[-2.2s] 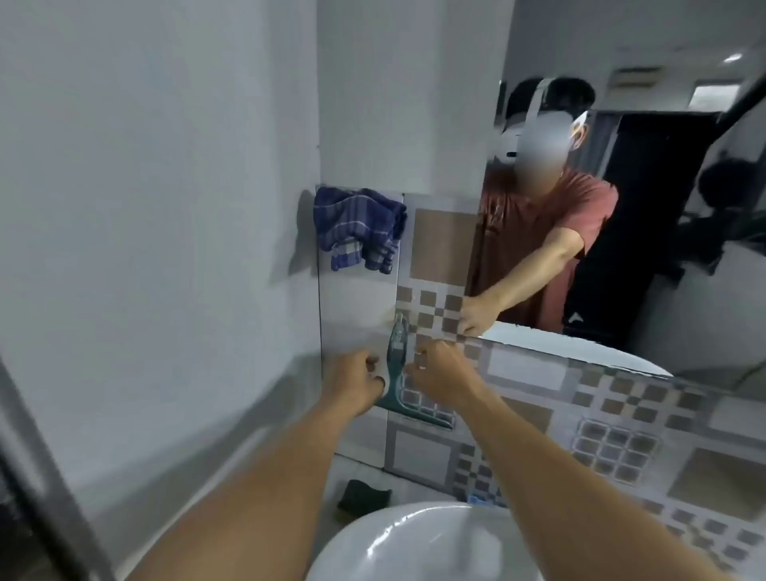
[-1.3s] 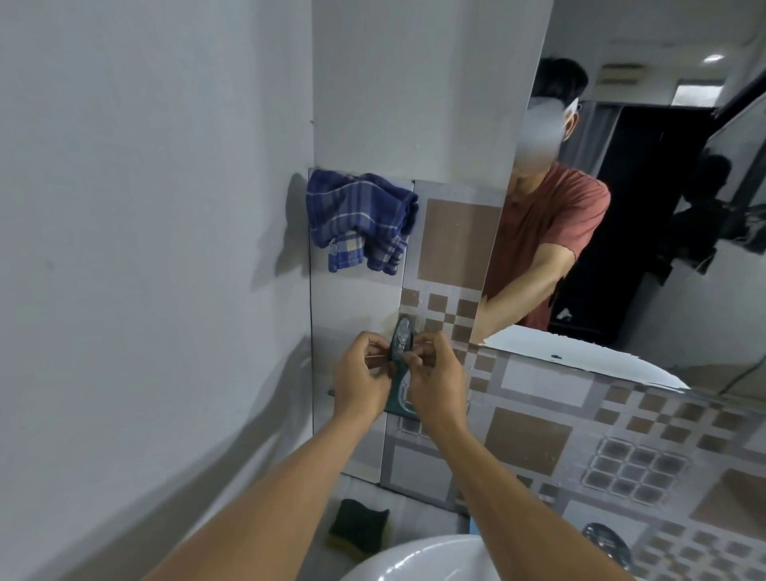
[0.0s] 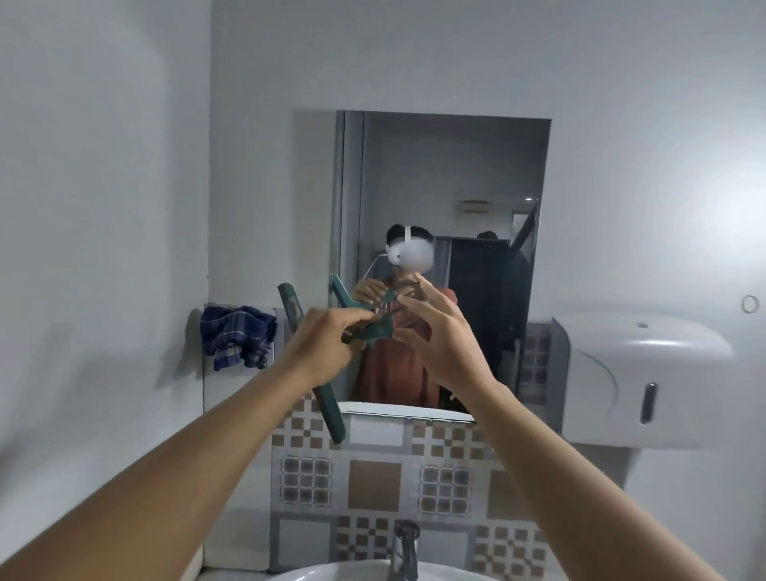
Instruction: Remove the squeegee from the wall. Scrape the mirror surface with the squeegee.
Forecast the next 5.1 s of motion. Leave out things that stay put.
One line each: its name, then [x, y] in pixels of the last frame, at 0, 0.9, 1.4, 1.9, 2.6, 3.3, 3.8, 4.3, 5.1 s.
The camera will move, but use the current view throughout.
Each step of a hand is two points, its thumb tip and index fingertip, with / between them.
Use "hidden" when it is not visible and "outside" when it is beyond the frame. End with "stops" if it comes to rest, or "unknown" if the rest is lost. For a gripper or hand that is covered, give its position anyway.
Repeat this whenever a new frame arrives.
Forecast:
teal squeegee: [349, 333] [389, 263] [370, 197] [359, 175] [370, 173] [427, 167] [465, 170] [490, 171] [487, 208]
left hand: [358, 343]/[376, 312] [376, 294]/[390, 272] [375, 347]/[368, 305] [377, 323]/[380, 272] [379, 325]/[376, 266] [374, 308]/[372, 253] [372, 311]/[371, 256] [369, 313]/[371, 257] [363, 319]/[365, 270]
right hand: [393, 332]/[400, 294] [418, 284]/[422, 262] [404, 212]/[407, 200] [389, 176]/[384, 161] [400, 172]/[390, 163] [457, 178]/[451, 165] [497, 186]/[493, 173] [514, 192]/[513, 179] [484, 234]/[482, 236]

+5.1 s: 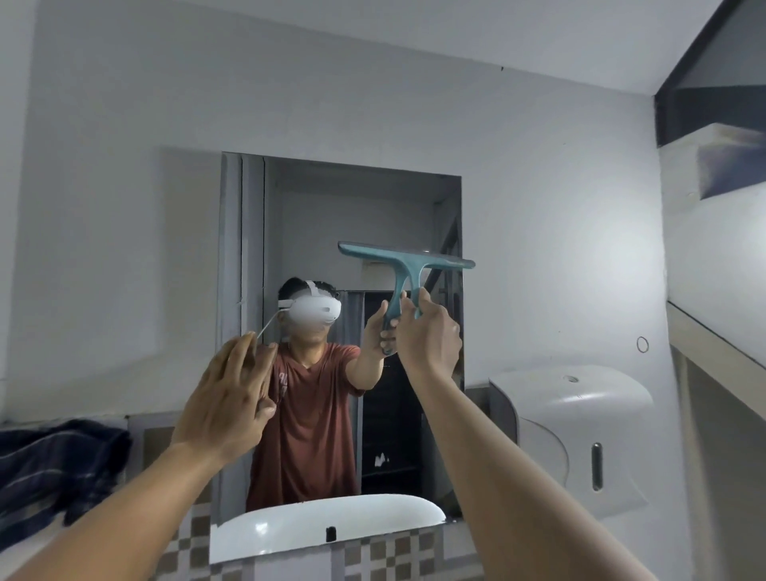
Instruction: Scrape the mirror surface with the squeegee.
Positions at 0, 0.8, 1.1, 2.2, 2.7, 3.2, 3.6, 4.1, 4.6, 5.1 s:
teal squeegee: [413, 266] [358, 295] [319, 293] [305, 340] [334, 341] [407, 330] [420, 345] [425, 372] [403, 395] [348, 415]
left hand: [268, 415]/[267, 348] [248, 494]/[257, 412] [247, 494]/[248, 415] [239, 497]/[239, 427] [231, 429]/[245, 362] [257, 391]/[267, 326] [256, 391]/[268, 325] [258, 383]/[268, 327] [247, 354]/[259, 303] [247, 348]/[257, 296]
right hand: [412, 295]/[409, 297] [336, 333]/[358, 311] [290, 326]/[310, 321] [335, 368]/[332, 337] [369, 357]/[360, 334] [445, 352]/[433, 331] [448, 379]/[440, 361] [432, 411]/[437, 391] [385, 435]/[394, 419] [315, 460]/[336, 438]

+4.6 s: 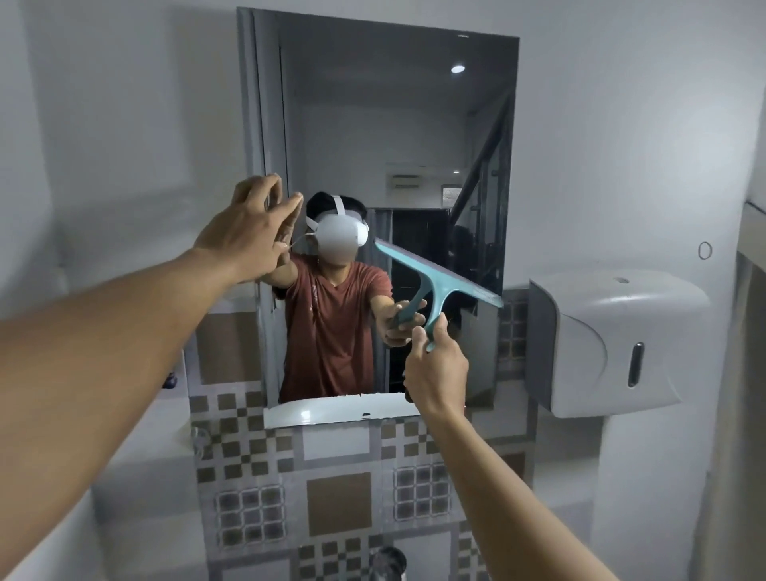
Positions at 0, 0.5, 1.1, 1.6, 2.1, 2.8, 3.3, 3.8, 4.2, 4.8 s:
teal squeegee: [440, 289] [385, 307] [335, 320] [328, 347] [395, 332] [446, 334] [451, 359] [427, 392] [406, 398] [333, 386]
left hand: [283, 247]/[290, 193] [282, 239]/[288, 184] [277, 234]/[288, 183] [291, 249]/[298, 194] [305, 291]/[311, 235] [313, 309]/[318, 245] [301, 305]/[311, 248] [301, 306]/[308, 251] [301, 304]/[301, 255] [302, 302]/[297, 258]
right hand: [423, 325]/[430, 313] [354, 345]/[373, 328] [325, 371]/[349, 337] [362, 383]/[352, 344] [446, 360]/[424, 326] [478, 377]/[476, 343] [461, 407]/[465, 379] [403, 431]/[397, 427] [378, 426]/[367, 434] [315, 439]/[336, 408]

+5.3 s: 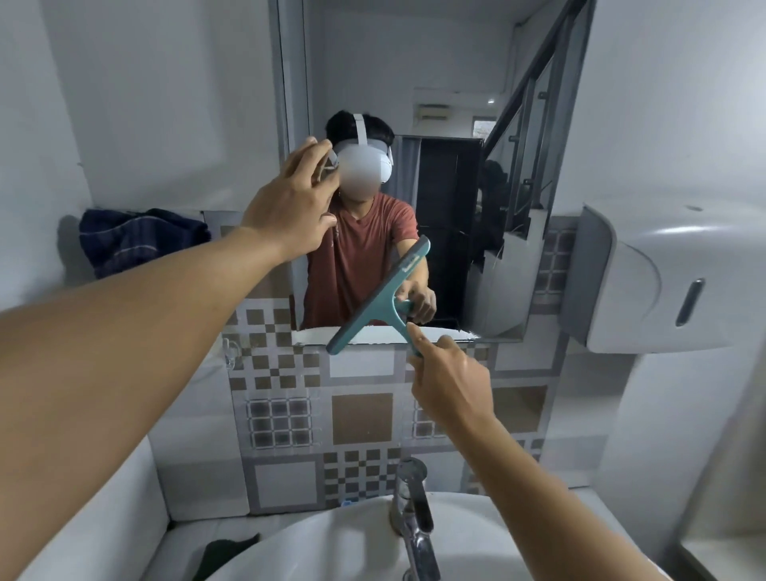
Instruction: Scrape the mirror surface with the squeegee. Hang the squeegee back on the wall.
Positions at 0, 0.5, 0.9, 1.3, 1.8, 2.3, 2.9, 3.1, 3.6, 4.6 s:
teal squeegee: [387, 309] [447, 313] [481, 318] [462, 339] [409, 351] [365, 353] [359, 364] [362, 368] [383, 388] [419, 418]
left hand: [330, 219]/[331, 168] [330, 220]/[335, 166] [329, 221]/[333, 171] [329, 222]/[327, 179] [326, 234]/[328, 187] [325, 235]/[325, 191] [324, 236]/[328, 191] [322, 236]/[329, 192] [356, 299]/[369, 265] [446, 375]/[449, 341]
right hand: [416, 350]/[411, 314] [480, 359]/[475, 325] [484, 368]/[491, 342] [437, 373]/[428, 369] [380, 381]/[370, 381] [344, 398]/[357, 379] [359, 412]/[372, 383] [367, 417]/[375, 388] [402, 427]/[395, 407] [493, 336]/[482, 305]

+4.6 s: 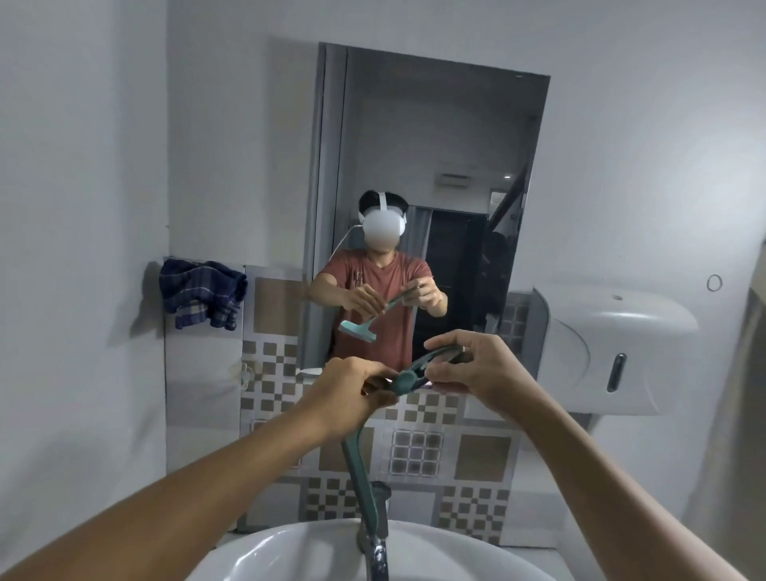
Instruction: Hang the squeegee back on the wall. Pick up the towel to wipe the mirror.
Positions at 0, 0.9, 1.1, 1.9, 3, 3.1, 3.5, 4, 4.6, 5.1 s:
teal squeegee: [369, 419] [242, 408] [209, 409] [180, 377] [196, 384] stops
blue plaid towel: [202, 292] [202, 292] [202, 292] [202, 292] [202, 292] [202, 292] [202, 292] [207, 294] [213, 290] [256, 280]
left hand: [398, 399]/[404, 376] [289, 379]/[296, 357] [266, 386]/[271, 357] [236, 397]/[240, 365] [237, 408]/[239, 383] [235, 405]/[235, 383] [202, 297]/[208, 291] [178, 272]/[192, 258] [189, 272]/[198, 248] [232, 234]/[238, 240]
right hand: [430, 373]/[426, 352] [307, 358]/[304, 340] [286, 368]/[282, 352] [252, 380]/[249, 361] [250, 403]/[247, 379] [256, 396]/[255, 373] [242, 303]/[241, 294] [234, 274]/[230, 285] [239, 259]/[227, 255] [293, 239]/[277, 237]

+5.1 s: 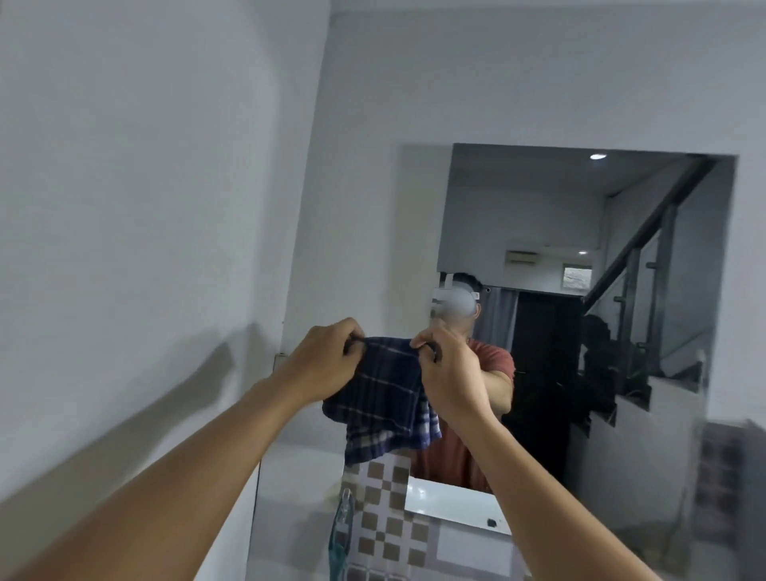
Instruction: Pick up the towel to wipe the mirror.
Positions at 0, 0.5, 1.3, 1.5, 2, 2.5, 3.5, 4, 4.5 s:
blue plaid towel: [383, 395] [490, 367] [537, 258] [529, 223] [494, 203] [483, 190] [643, 198] [672, 229] [661, 278]
left hand: [361, 340]/[366, 347] [496, 316]/[505, 310] [480, 293]/[475, 271] [499, 371]/[487, 302] [504, 417]/[502, 328] [503, 422]/[499, 331] [505, 416]/[502, 330] [496, 386]/[501, 311] [492, 407]/[490, 338]
right hand: [426, 347]/[410, 344] [545, 348]/[541, 328] [539, 264]/[562, 225] [534, 231]/[543, 190] [479, 199]/[486, 168] [464, 186]/[469, 156] [631, 176]/[652, 153] [668, 208]/[678, 193] [647, 264]/[677, 237]

